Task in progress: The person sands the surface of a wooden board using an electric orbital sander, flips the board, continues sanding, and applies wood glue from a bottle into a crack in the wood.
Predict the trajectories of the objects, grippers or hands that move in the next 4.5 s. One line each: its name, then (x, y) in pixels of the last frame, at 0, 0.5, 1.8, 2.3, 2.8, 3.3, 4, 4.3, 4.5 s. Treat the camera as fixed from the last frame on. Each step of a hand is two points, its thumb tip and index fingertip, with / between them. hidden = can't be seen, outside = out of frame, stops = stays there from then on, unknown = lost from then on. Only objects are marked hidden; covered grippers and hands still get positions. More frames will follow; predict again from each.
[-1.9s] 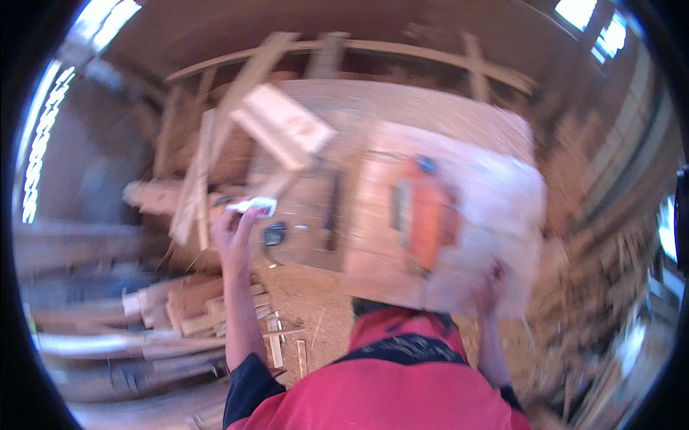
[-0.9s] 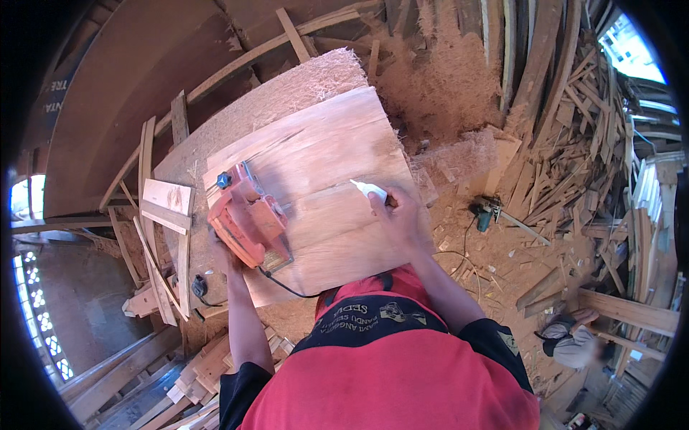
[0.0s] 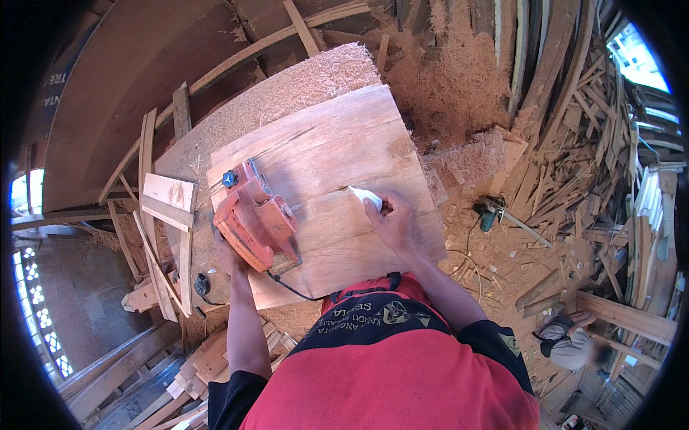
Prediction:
small white glue bottle: (368, 198) (382, 194) (391, 193) (396, 193) (399, 192) (407, 190) (411, 181) (410, 168) (409, 169)
right hand: (366, 202)/(372, 196) (380, 199)/(386, 196) (389, 198)/(395, 195) (396, 196)/(402, 196) (399, 195)/(404, 195) (404, 193)/(409, 196) (411, 188)/(413, 189) (409, 171)/(413, 170) (409, 173)/(413, 171)

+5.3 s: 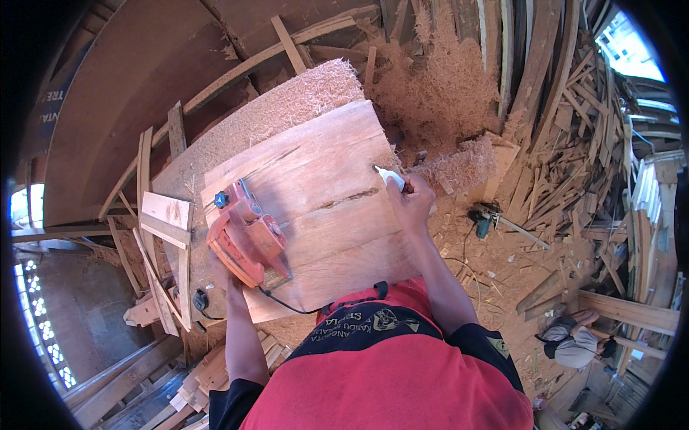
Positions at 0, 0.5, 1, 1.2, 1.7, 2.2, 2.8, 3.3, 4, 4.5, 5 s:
small white glue bottle: (392, 178) (395, 176) (396, 180) (397, 180) (399, 183) (400, 179) (401, 181) (397, 173) (445, 176) (462, 188) (477, 169)
left hand: (225, 243)/(232, 241) (227, 242)/(234, 242) (229, 242)/(235, 241) (228, 241)/(234, 241) (230, 235)/(235, 235) (232, 238)/(236, 239) (233, 240)/(237, 241) (234, 242)/(237, 243) (240, 240)/(243, 240) (239, 239)/(242, 240) (222, 242)/(225, 248)
right hand: (392, 179)/(396, 179) (394, 178)/(399, 180) (395, 184)/(401, 185) (396, 184)/(402, 184) (397, 185)/(403, 187) (402, 182)/(406, 186) (401, 182)/(406, 185) (397, 176)/(402, 179) (443, 183)/(446, 182) (457, 187)/(463, 186) (473, 173)/(483, 173)

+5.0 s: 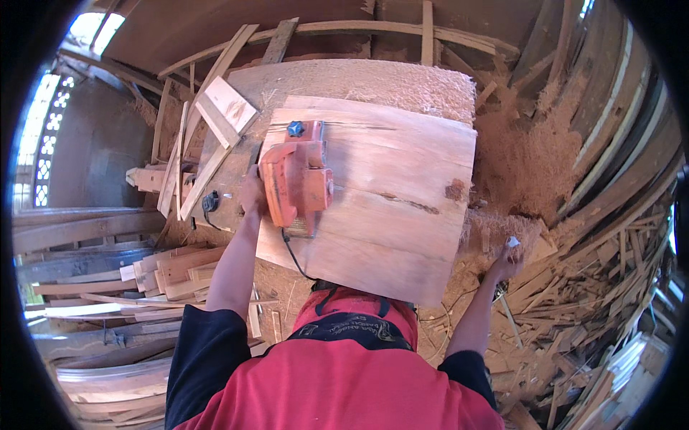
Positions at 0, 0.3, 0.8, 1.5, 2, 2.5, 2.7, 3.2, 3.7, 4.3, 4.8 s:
orange electric planer/sander: (297, 180) (297, 180) (295, 182) (406, 365) (419, 395) (435, 386) (440, 380) (445, 368) (443, 376) (433, 359) (420, 348)
wide wooden board with crack and knot: (368, 193) (368, 193) (368, 193) (364, 187) (358, 173) (351, 166) (347, 173) (303, 206) (329, 173) (378, 174) (380, 174)
left hand: (261, 170)/(259, 176) (257, 187)/(253, 181) (255, 242)/(249, 231) (292, 281)/(299, 244) (275, 246)/(294, 237) (388, 283)/(416, 278) (365, 297)/(389, 296) (266, 293)/(255, 273) (262, 225)/(263, 219) (304, 183)/(297, 164) (325, 164)/(321, 146)
right hand: (507, 244)/(515, 250) (457, 246)/(465, 239) (272, 189)/(290, 170) (402, 373)/(408, 375) (429, 403)/(427, 404) (443, 392)/(442, 393) (447, 387)/(446, 388) (452, 375)/(454, 376) (449, 382)/(450, 384) (452, 375)/(440, 371) (421, 368)/(417, 362)

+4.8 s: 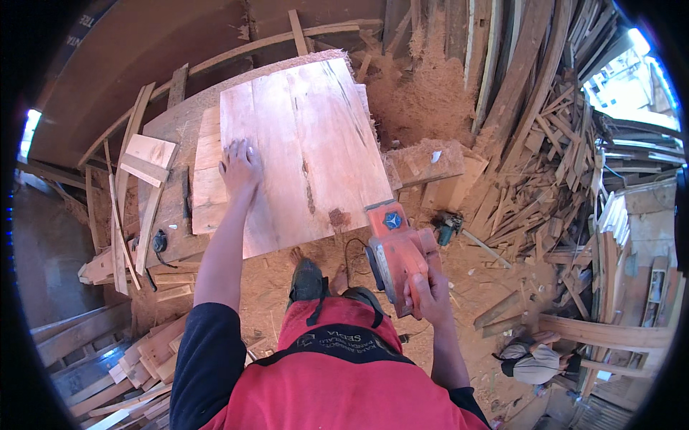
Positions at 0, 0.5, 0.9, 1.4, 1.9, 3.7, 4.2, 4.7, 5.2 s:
orange electric planer/sander: (402, 258) (372, 192) (346, 123) (321, 75) (382, 186) (363, 156) (375, 226) (326, 128) (302, 67)
wide wooden board with crack and knot: (301, 156) (298, 153) (298, 151) (292, 149) (294, 154) (296, 156) (302, 157) (295, 150) (295, 143)
right hand: (414, 272)/(408, 273) (379, 188)/(377, 202) (347, 100)/(348, 119) (319, 47)/(321, 64) (401, 177)/(392, 187) (378, 136)/(371, 148) (390, 232)/(385, 240) (330, 103)/(333, 123) (301, 44)/(302, 59)

